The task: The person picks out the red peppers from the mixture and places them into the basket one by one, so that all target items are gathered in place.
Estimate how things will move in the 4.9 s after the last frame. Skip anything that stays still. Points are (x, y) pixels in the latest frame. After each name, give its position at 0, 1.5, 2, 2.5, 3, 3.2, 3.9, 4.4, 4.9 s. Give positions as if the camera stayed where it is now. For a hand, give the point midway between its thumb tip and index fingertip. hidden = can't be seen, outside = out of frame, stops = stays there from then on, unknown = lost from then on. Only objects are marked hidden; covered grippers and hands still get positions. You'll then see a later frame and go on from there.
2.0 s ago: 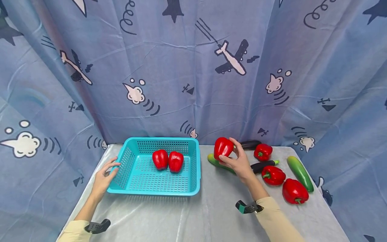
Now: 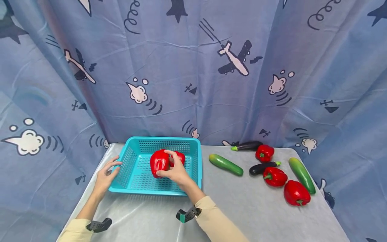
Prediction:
red bell pepper: (160, 163) (141, 173) (140, 177) stops
right hand: (168, 161) (150, 167) (148, 172) (148, 173) (148, 173) (148, 171) (158, 163) (171, 160) (197, 161)

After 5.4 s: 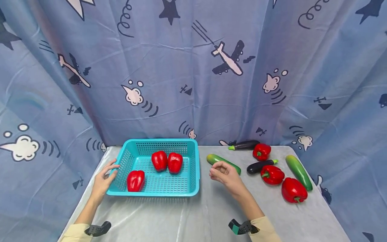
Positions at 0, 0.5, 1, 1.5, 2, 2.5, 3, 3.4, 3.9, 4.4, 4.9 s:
red bell pepper: (262, 152) (262, 152) (262, 152) (262, 152) (262, 152) (262, 152) (262, 152) (261, 151) (261, 151) (263, 151) (271, 148)
right hand: (218, 169) (233, 172) (248, 169) (254, 166) (268, 152) (269, 144) (268, 144) (267, 145) (267, 146) (270, 145) (276, 141)

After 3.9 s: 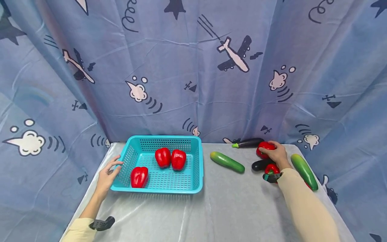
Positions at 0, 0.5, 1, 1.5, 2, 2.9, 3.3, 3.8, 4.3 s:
red bell pepper: (265, 150) (268, 150) (276, 147) (275, 147) (273, 151) (253, 155) (242, 160) (222, 159) (200, 161)
right hand: (272, 145) (274, 144) (281, 140) (278, 139) (277, 143) (257, 153) (246, 157) (229, 154) (205, 157)

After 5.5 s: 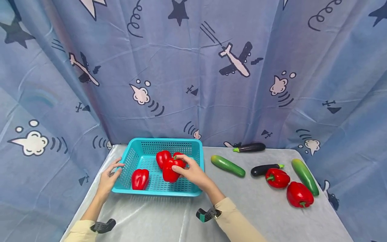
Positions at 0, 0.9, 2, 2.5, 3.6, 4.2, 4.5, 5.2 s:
red bell pepper: (173, 170) (157, 178) stops
right hand: (180, 162) (164, 170) (161, 172) (163, 173) (178, 165) (204, 163) (219, 164) (251, 176)

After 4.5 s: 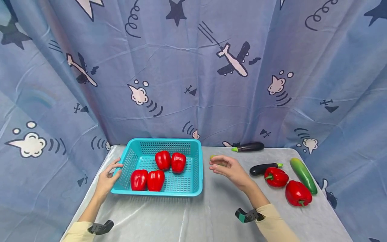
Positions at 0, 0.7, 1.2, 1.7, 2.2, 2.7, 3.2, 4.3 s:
red bell pepper: (276, 177) (276, 177) (276, 177) (276, 177) (276, 177) (275, 177) (275, 177) (269, 170)
dark purple eggplant: (264, 169) (264, 169) (264, 169) (264, 169) (264, 169) (264, 169) (264, 169) (261, 177)
right hand: (218, 163) (250, 176) (275, 172) (289, 167) (285, 168) (280, 171) (279, 172) (274, 165)

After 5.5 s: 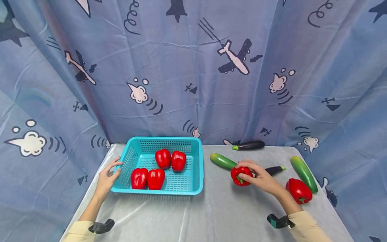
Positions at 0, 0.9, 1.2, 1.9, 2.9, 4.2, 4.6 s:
red bell pepper: (242, 175) (233, 168) (231, 168) (217, 166) (195, 161) (173, 173) (172, 174)
right hand: (244, 171) (236, 167) (234, 166) (222, 161) (198, 160) (175, 170) (174, 172)

